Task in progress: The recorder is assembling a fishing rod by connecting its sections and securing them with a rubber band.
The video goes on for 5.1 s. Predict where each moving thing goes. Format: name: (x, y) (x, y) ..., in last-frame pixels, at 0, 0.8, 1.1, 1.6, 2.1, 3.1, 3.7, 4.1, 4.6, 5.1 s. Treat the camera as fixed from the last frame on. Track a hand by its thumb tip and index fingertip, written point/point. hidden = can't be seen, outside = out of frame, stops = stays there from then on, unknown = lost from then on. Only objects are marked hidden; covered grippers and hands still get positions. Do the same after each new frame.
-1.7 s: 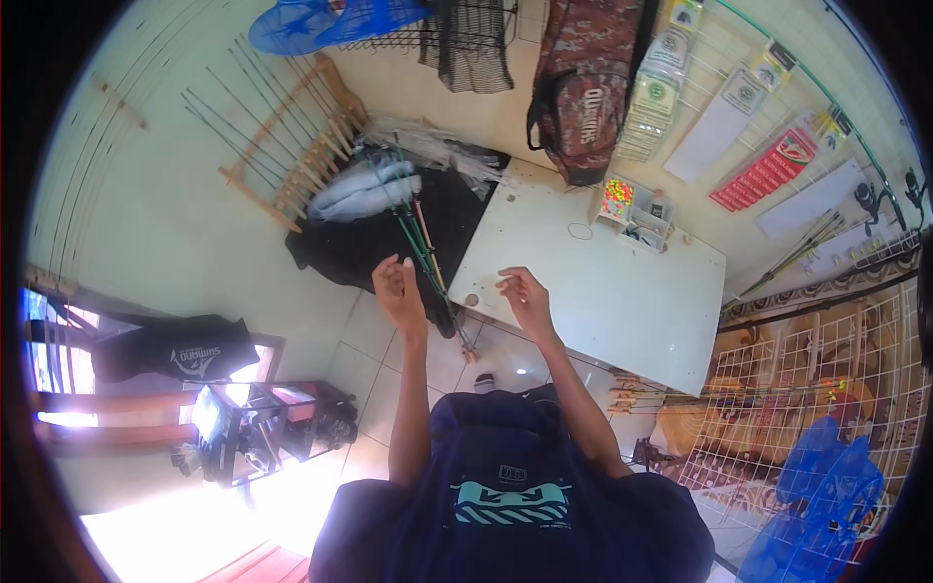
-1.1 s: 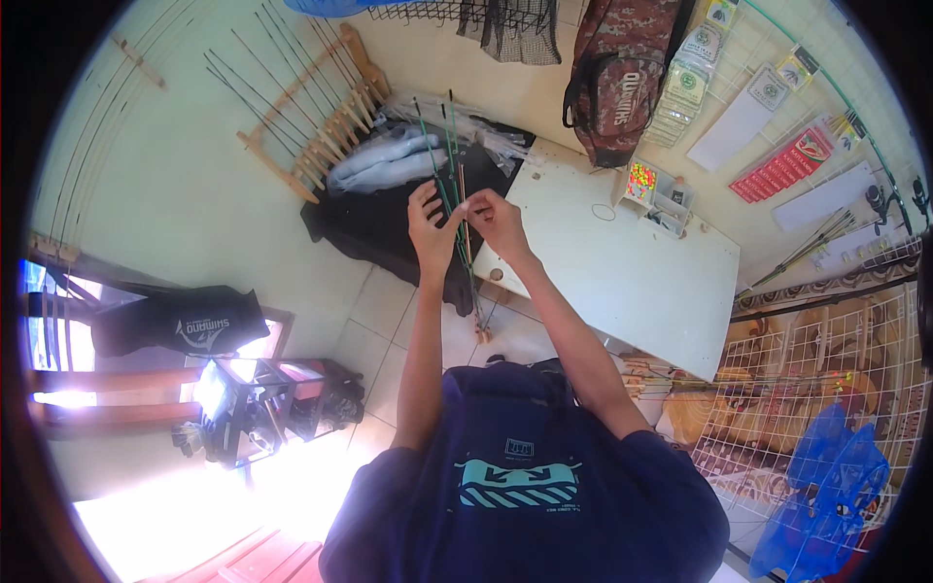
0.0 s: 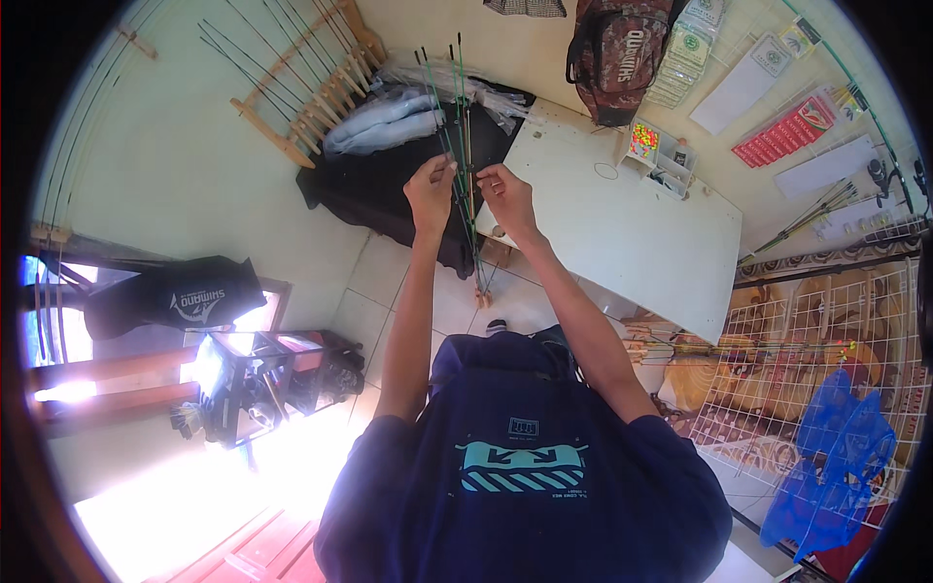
blue fishing rod with wooden handle: (464, 197) (468, 197) (502, 172) (603, 214) (706, 261) (740, 133) (728, 102) (726, 95) (721, 108) (695, 107)
left hand: (453, 166)/(449, 155) (464, 196)/(465, 187) (512, 165)/(511, 157) (583, 243)/(574, 204) (602, 334)/(605, 321) (707, 209)/(708, 196) (696, 177)/(694, 166) (686, 172)/(689, 161) (690, 172)/(689, 159) (677, 198)/(674, 175)
right hand: (482, 185)/(479, 177) (470, 258)/(466, 254) (492, 279)/(490, 277) (566, 290)/(561, 282) (680, 292)/(673, 276) (651, 269)/(654, 249) (651, 222)/(651, 215) (651, 209)/(651, 205) (663, 212)/(661, 203) (660, 244)/(666, 233)

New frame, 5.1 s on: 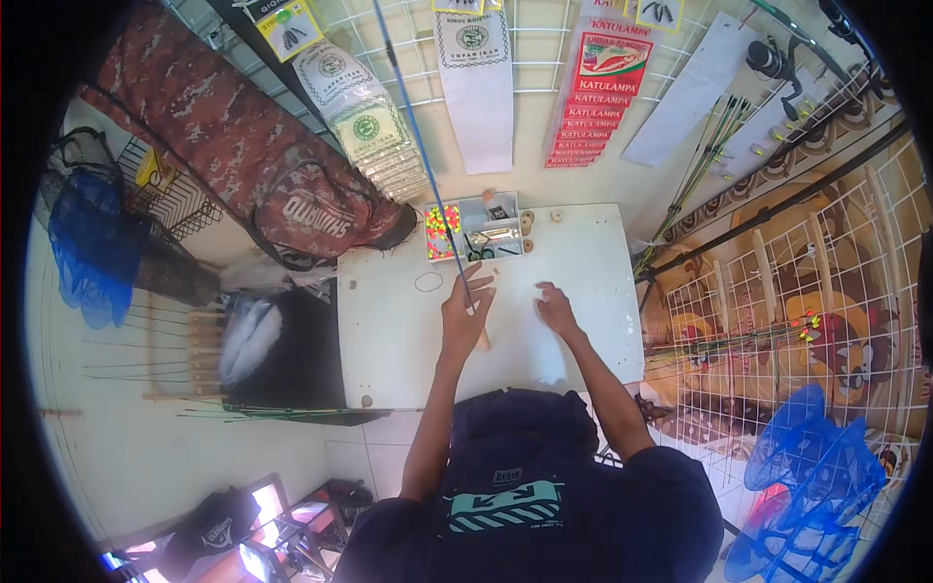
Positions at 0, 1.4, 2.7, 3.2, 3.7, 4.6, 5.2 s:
blue fishing rod with wooden handle: (434, 189) (441, 222) stops
small wooden line spool: (541, 303) (515, 307) (498, 333) (492, 336) (497, 340) (506, 349) (498, 347)
left hand: (492, 293)/(478, 265) (502, 332)/(486, 312) (500, 345)/(497, 320) (499, 346)/(499, 319) (502, 352)/(489, 319) (507, 361)/(497, 323) (507, 357)/(506, 336)
right hand: (535, 301)/(536, 284) (520, 318)/(523, 298) (515, 339)/(520, 331) (521, 340)/(525, 332) (516, 344)/(519, 333) (519, 351)/(525, 340) (515, 355)/(521, 345)

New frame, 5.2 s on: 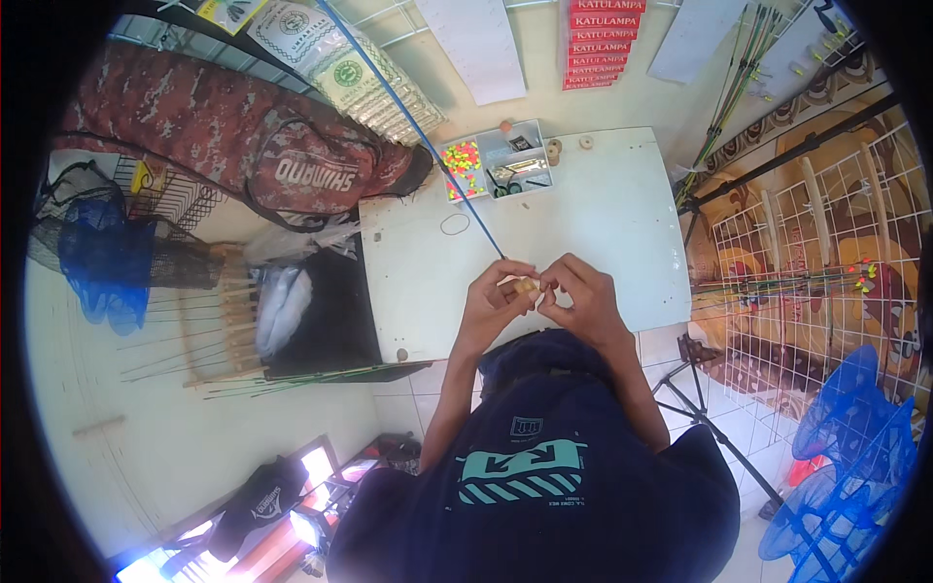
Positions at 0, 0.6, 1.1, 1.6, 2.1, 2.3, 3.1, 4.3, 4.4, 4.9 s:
small wooden line spool: (525, 287) (516, 283) (489, 282) (486, 289) (491, 295) (497, 293) (503, 290) (469, 276) (466, 275) (419, 277)
yellowish rubber band: hidden hidden hidden hidden hidden hidden (517, 285) (544, 254) stops
left hand: (535, 298)/(533, 274) (517, 292)/(519, 271) (485, 283)/(487, 266) (494, 301)/(480, 277) (500, 310)/(485, 282) (505, 308)/(492, 280) (512, 305)/(502, 275) (473, 280)/(471, 262) (468, 282)/(464, 263) (420, 283)/(414, 265)
right hand: (545, 295)/(550, 284) (550, 305)/(547, 311) (559, 307)/(552, 315) (575, 253)/(567, 256) (530, 259)/(521, 245) (520, 288)/(510, 272) (522, 296)/(514, 278) (560, 264)/(552, 264) (572, 256)/(565, 259) (639, 227)/(628, 228)

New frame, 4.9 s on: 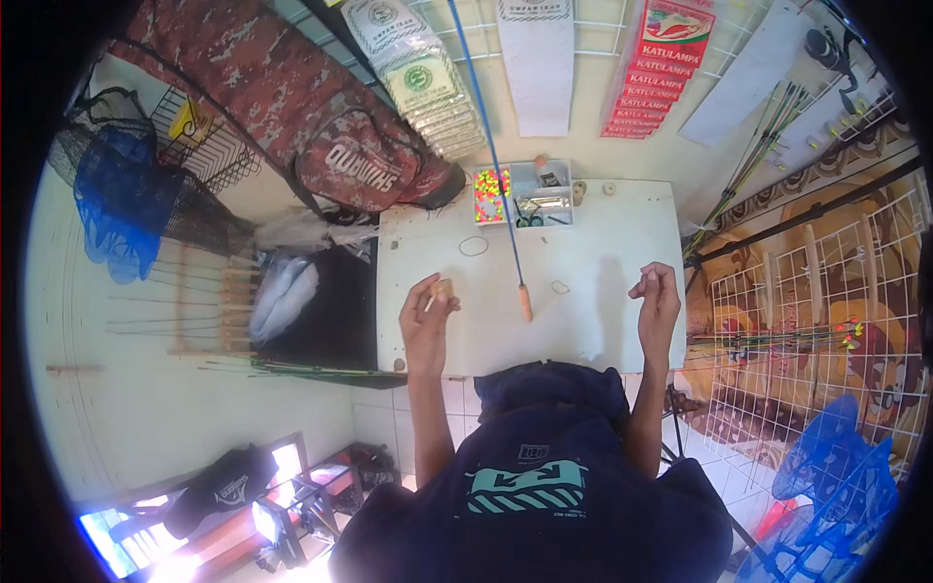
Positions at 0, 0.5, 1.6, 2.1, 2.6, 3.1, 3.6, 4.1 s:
small wooden line spool: (440, 290) (394, 283) hidden hidden hidden hidden hidden hidden
left hand: (441, 295)/(437, 278) (394, 288)/(390, 271) (475, 327)/(466, 317) (521, 310)/(524, 291) (514, 323)/(515, 323) (492, 323)/(492, 321) (505, 315)/(513, 303) (508, 297)/(511, 287)
right hand: (652, 273)/(641, 273) (704, 267)/(696, 263) (603, 280)/(596, 276) (528, 319)/(523, 314) (530, 326)/(529, 318) (518, 320)/(519, 314) (515, 315)/(516, 306) (517, 296)/(516, 286)

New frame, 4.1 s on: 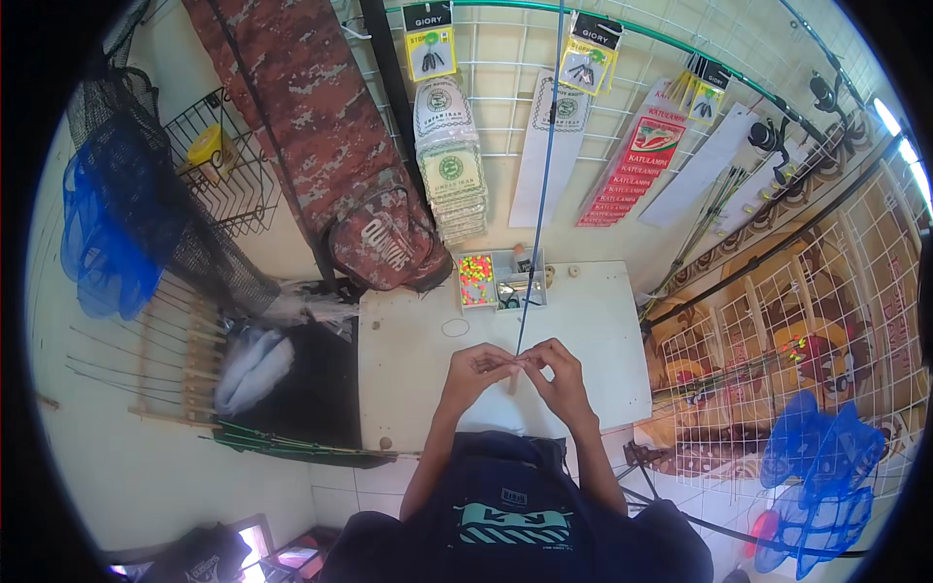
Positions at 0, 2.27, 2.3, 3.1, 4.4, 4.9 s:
left hand: (513, 369)/(513, 360) (521, 278)/(529, 279) (521, 278)/(529, 279) (523, 276)/(534, 277) (524, 276)/(529, 275) (529, 283)/(531, 280)
right hand: (524, 366)/(522, 357) (537, 291)/(542, 273) (537, 291)/(542, 273) (537, 294)/(542, 276) (541, 289)/(540, 278) (544, 283)/(542, 278)

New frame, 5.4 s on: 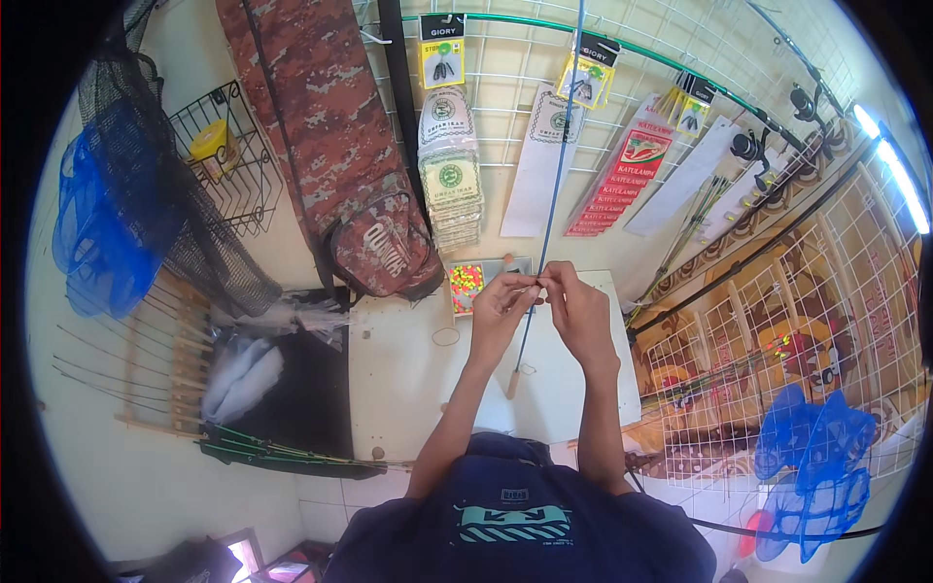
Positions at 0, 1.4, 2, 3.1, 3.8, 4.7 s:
blue fishing rod with wooden handle: (551, 219) (530, 205) (555, 199) (579, 202) (581, 196) (594, 197)
left hand: (534, 290)/(532, 280) (574, 253)/(574, 247) (584, 248)/(579, 231) (580, 243)/(582, 223) (579, 244)/(581, 228) (586, 246)/(589, 226)
right hand: (548, 282)/(551, 274) (583, 257)/(584, 238) (609, 247)/(609, 241) (600, 209)/(617, 195) (605, 195)/(613, 178) (617, 194)/(618, 185)

